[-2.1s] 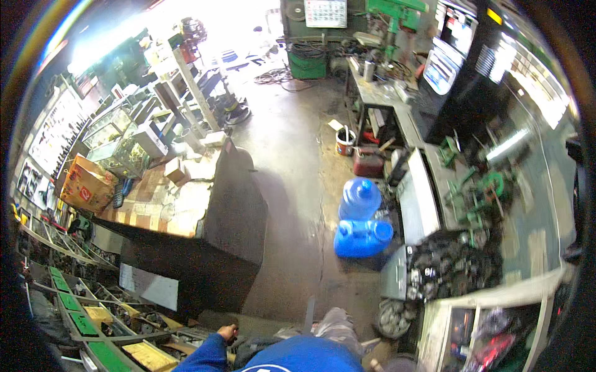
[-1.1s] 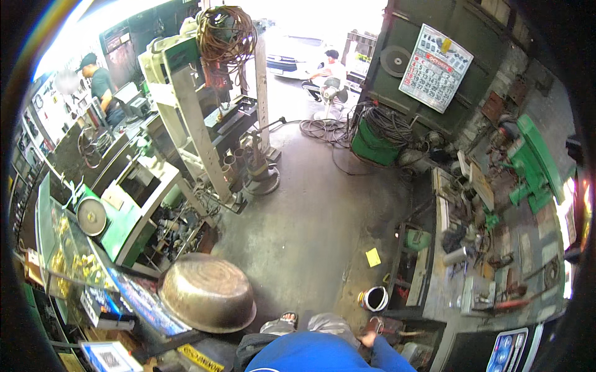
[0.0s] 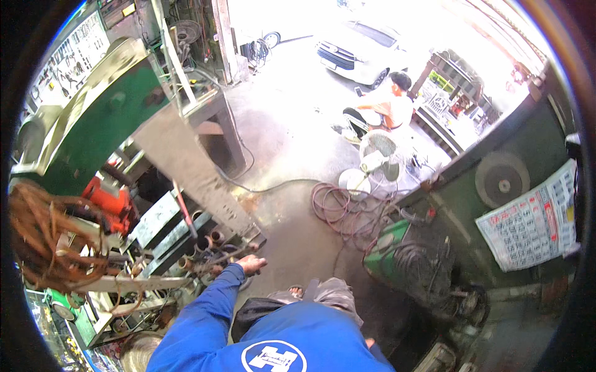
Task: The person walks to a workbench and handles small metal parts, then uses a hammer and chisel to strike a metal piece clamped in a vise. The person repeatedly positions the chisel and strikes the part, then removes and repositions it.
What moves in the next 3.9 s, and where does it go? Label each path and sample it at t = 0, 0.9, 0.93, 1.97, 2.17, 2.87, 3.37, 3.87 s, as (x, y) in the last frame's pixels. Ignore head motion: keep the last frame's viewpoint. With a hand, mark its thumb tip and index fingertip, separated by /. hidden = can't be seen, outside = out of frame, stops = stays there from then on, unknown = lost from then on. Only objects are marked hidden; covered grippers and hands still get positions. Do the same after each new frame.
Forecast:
small red and white parts box: hidden hidden hidden (197, 49) (180, 53) (150, 73) (143, 78) (137, 91)
left hand: (263, 266)/(264, 264) (257, 155)/(257, 161) (257, 147)/(257, 153) (195, 54)/(196, 56) (177, 59)/(180, 59) (150, 74)/(150, 79) (140, 83)/(142, 91) (142, 92)/(148, 98)
right hand: (351, 331)/(357, 330) (345, 138)/(348, 143) (343, 139)/(347, 144) (256, 63)/(255, 64) (221, 63)/(222, 65) (146, 81)/(146, 85) (140, 85)/(141, 88) (136, 97)/(138, 99)

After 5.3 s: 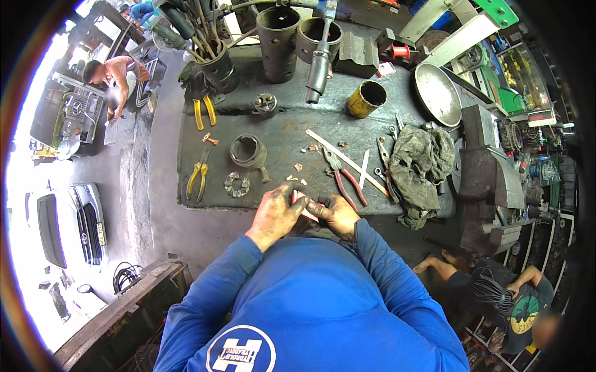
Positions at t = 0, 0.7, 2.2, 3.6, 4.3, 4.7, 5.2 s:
small red and white parts box: (304, 205) (368, 146) stops
small carbon brush with copper lead: hidden (300, 184) (301, 206) (323, 203) (308, 197) stops
small carbon brush with copper lead: (291, 178) (291, 178) (291, 178) (291, 178) (292, 186) (307, 188) (309, 193)
left hand: (307, 201)/(300, 185) (282, 208)/(274, 194) (293, 209)/(292, 207) (308, 196)/(303, 202) (304, 191)/(287, 193) (305, 195)/(302, 185) (305, 198)/(302, 181)
right hand: (309, 204)/(304, 203) (322, 186)/(324, 174) (305, 204)/(305, 205) (316, 200)/(316, 193) (337, 190)/(335, 182) (330, 193)/(326, 187) (325, 192)/(321, 185)

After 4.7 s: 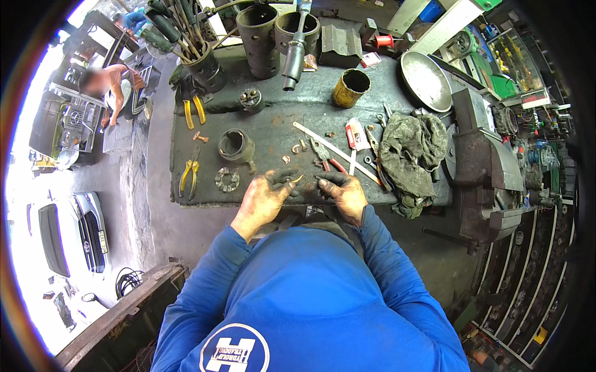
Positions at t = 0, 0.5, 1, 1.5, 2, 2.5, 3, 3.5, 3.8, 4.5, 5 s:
copper contact bolt: (203, 139) (203, 139) (203, 139) (203, 139) (203, 139) (203, 139) (203, 139) (203, 139) (203, 139) (209, 137) (317, 155)
small carbon brush with copper lead: (277, 172) (277, 172) (277, 172) (277, 172) (276, 172) (303, 185) (304, 191) (293, 181) (288, 177) (281, 170) (281, 170)
left hand: (293, 185)/(290, 176) (293, 188)/(290, 172) (291, 182)/(295, 172) (280, 182)/(285, 178) (285, 188)/(282, 176) (302, 183)/(299, 181) (302, 183)/(302, 183) (300, 175)/(295, 171) (278, 168)/(274, 156) (205, 141)/(205, 135) (314, 161)/(313, 152)
right hand: (320, 183)/(316, 178) (313, 182)/(309, 176) (307, 192)/(298, 176) (328, 176)/(327, 168) (320, 168)/(319, 159) (311, 185)/(308, 176) (309, 195)/(312, 175) (337, 168)/(336, 164) (335, 178)/(333, 176) (339, 224)/(339, 222) (340, 235)/(340, 232)

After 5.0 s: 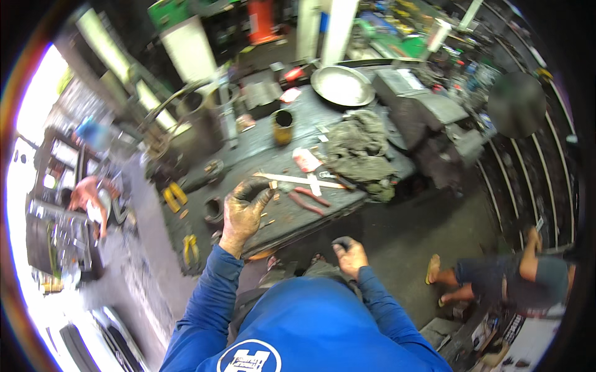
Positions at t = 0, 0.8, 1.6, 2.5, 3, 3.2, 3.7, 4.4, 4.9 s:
copper contact bolt: (274, 185) (481, 213) (470, 208) (214, 233) (180, 218) stops
small carbon brush with copper lead: (260, 215) (260, 215) (260, 215) (260, 215) (260, 215) (260, 215) (259, 217) (275, 227) (270, 232)
left hand: (274, 191)/(271, 185) (478, 218)/(477, 214) (467, 213)/(466, 206) (213, 240)/(213, 234) (184, 222)/(176, 217) (227, 246)/(220, 237) (262, 223)/(254, 217) (273, 228)/(275, 230) (271, 233)/(272, 236)
right hand: (335, 247)/(334, 245) (383, 282)/(382, 280) (376, 270)/(375, 269) (320, 255)/(317, 249) (306, 246)/(307, 236) (306, 240)/(306, 230) (301, 225)/(299, 218) (282, 232)/(276, 222) (281, 234)/(279, 229)

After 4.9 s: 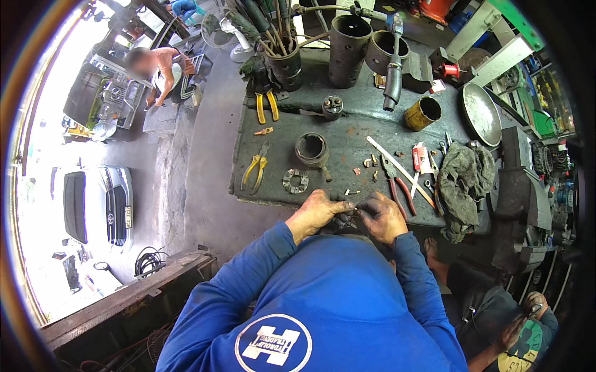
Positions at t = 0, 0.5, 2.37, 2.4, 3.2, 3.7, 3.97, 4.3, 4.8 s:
metal brush holder ring: (295, 180) (295, 180) (295, 180) (295, 180) (295, 180) (295, 180) (297, 180) (311, 190) (327, 185)
small carbon brush with copper lead: (355, 206) (368, 202) (367, 205) (368, 205) (356, 200) hidden hidden hidden hidden
left hand: (354, 207)/(350, 209) (358, 204)/(355, 194) (357, 204)/(354, 195) (357, 203)/(354, 196) (340, 212)/(336, 219) (289, 200)/(287, 182) (293, 199)/(294, 182) (305, 204)/(310, 191) (319, 198)/(325, 188)
right hand: (361, 214)/(361, 206) (375, 208)/(377, 195) (370, 213)/(374, 199) (369, 212)/(372, 199) (356, 205)/(358, 200) (358, 202)/(363, 196) (355, 206)/(360, 199) (341, 200)/(341, 194) (358, 188)/(353, 183)

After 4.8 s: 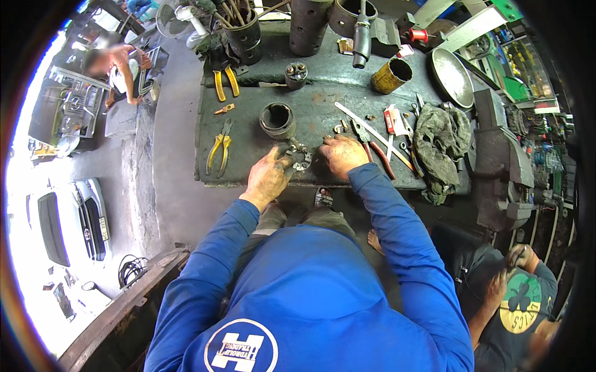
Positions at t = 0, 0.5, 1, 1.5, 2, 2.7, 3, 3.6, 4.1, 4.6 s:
dark cylindrical motor housing: (277, 121) (277, 121) (277, 121) (277, 120) (267, 145) (261, 155) (263, 150) (261, 152) (264, 148) (258, 152)
left hand: (290, 172)/(295, 160) (293, 177)/(289, 157) (266, 182)/(255, 160) (291, 138)/(267, 105) (262, 150)/(288, 142) (258, 168)/(270, 129) (256, 176)/(242, 135) (260, 172)/(241, 142) (258, 174)/(243, 139) (258, 173)/(241, 146)
right hand: (330, 157)/(325, 153) (338, 157)/(332, 148) (359, 174)/(362, 164) (349, 182)/(352, 172) (356, 184)/(358, 176) (354, 173)/(357, 165) (377, 159)/(378, 152) (354, 143)/(355, 137) (392, 148)/(396, 141) (407, 117)/(407, 114)

